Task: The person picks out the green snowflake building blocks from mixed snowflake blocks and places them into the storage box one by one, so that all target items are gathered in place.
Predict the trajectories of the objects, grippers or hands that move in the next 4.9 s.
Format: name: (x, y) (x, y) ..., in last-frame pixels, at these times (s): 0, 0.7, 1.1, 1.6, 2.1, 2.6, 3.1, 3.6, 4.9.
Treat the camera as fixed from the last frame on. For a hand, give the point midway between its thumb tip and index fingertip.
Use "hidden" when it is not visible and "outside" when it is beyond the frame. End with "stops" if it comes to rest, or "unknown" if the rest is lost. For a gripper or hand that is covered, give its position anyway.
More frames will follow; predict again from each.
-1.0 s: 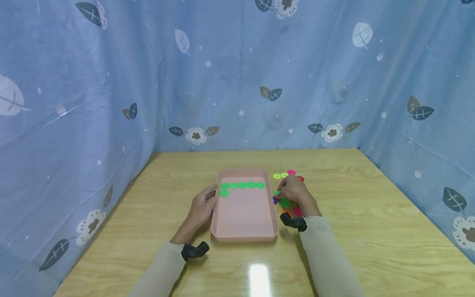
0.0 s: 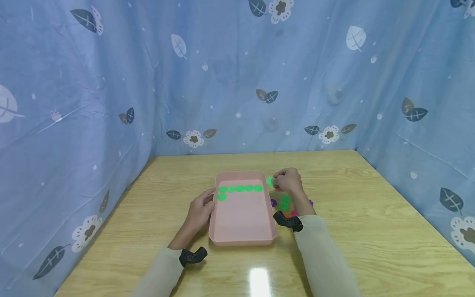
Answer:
green snowflake block: (270, 181) (243, 179) (235, 184) (232, 192) (231, 198) stops
right hand: (274, 178) (246, 177) (238, 182) (234, 189) (234, 194) (234, 193) (233, 182) (247, 178) (289, 197)

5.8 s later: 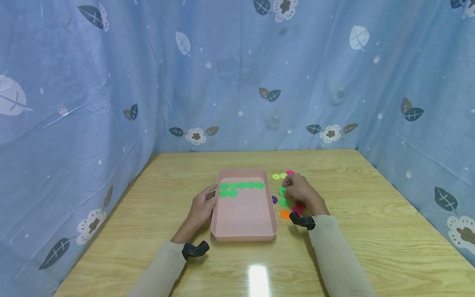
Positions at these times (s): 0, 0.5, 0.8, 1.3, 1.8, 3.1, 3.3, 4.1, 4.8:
green snowflake block: (283, 191) (275, 177) (262, 173) (244, 179) (242, 185) (242, 195) stops
right hand: (287, 191) (278, 175) (263, 172) (245, 177) (243, 183) (244, 181) (252, 177) (285, 191) (286, 207)

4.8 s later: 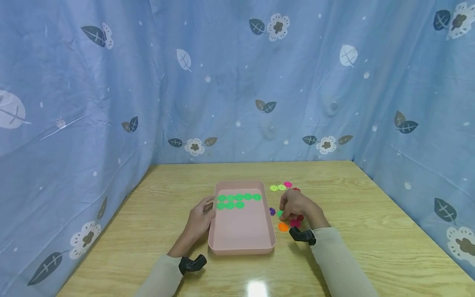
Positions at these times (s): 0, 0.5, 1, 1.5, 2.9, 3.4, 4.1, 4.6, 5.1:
green snowflake block: (281, 214) (278, 209) (268, 189) (252, 185) (248, 203) stops
green snowflake block: (296, 208) (296, 208) (296, 208) (296, 208) (296, 208) (296, 208) (296, 208) (295, 208) (290, 197)
right hand: (283, 216) (282, 209) (272, 187) (255, 185) (257, 196) (264, 190) (295, 204) (297, 211) (294, 196)

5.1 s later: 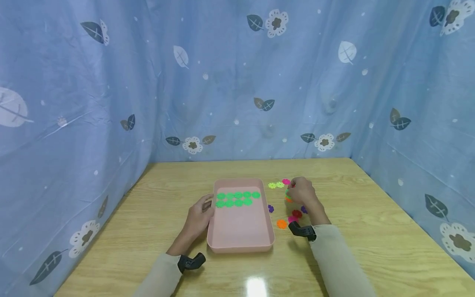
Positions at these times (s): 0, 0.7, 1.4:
green snowflake block: (289, 195) (256, 192) (253, 200)
right hand: (293, 194) (261, 190) (258, 197)

